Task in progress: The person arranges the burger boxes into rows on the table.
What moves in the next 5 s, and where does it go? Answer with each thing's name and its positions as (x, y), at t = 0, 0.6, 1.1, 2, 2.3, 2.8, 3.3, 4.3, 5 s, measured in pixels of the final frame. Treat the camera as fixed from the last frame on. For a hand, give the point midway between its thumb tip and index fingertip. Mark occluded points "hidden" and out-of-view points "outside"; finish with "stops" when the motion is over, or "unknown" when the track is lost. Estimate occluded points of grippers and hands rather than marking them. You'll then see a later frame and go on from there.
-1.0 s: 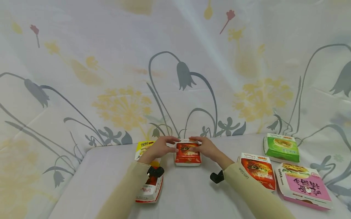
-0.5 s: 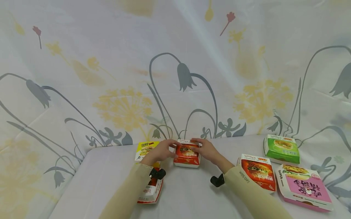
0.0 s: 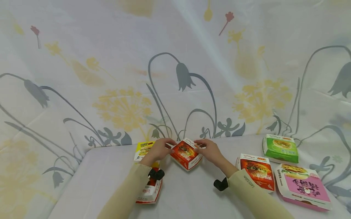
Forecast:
left hand: (177, 148) (181, 150) (183, 151) (183, 151) (181, 149) (180, 154) (182, 156) (183, 154) (185, 152)
right hand: (196, 146) (195, 149) (197, 151) (192, 148) (192, 148) (193, 150) (196, 155) (191, 154) (191, 152)

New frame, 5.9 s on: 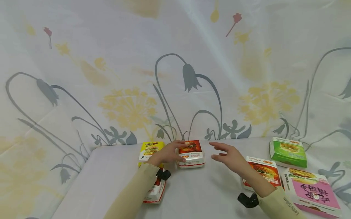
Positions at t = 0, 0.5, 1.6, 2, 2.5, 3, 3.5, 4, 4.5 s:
red and white burger box: (262, 175) (262, 175) (261, 176) (257, 177) (247, 179) (235, 184) (224, 187) (214, 187) (212, 187)
right hand: (212, 149) (246, 150) (262, 163) (258, 164) (249, 168) (236, 173) (224, 175) (214, 175) (212, 175)

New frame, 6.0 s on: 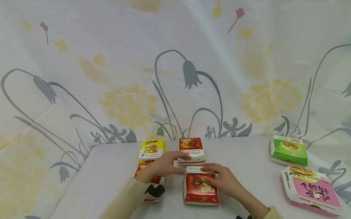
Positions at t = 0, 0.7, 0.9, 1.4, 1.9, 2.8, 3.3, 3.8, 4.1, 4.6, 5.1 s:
left hand: (191, 165) (195, 184) (194, 185) (189, 182) (195, 180) (199, 180) (200, 180) (196, 180) stops
right hand: (201, 173) (201, 174) (203, 176) (208, 179) (208, 178) (204, 170) (202, 172) (205, 174) (206, 177) (208, 177) (204, 178)

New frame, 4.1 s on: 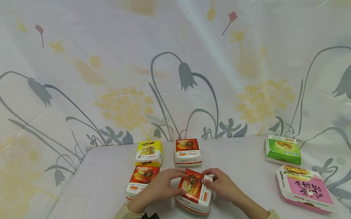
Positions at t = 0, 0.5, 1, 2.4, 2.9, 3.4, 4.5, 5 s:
red and white burger box: (195, 192) (196, 191) (196, 192) (192, 184) stops
right hand: (203, 177) (205, 178) (201, 179) (200, 179) (204, 178) (235, 156) unknown

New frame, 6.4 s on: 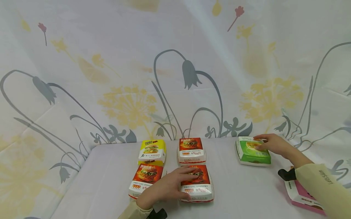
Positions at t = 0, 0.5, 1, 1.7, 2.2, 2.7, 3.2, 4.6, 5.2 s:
green burger box: (253, 151) (239, 152) (233, 153) (233, 153) (232, 153) (232, 153) (232, 154) (233, 158) (233, 158)
left hand: (197, 186) (197, 186) (196, 187) (204, 162) (217, 149) (226, 151) (224, 152) (227, 152) (227, 151)
right hand: (254, 143) (240, 146) (234, 146) (233, 145) unknown

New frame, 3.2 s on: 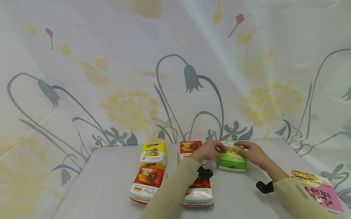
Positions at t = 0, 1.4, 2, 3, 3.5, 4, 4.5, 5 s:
right hand: (235, 147) (233, 145) (232, 148) (239, 151) (236, 155) stops

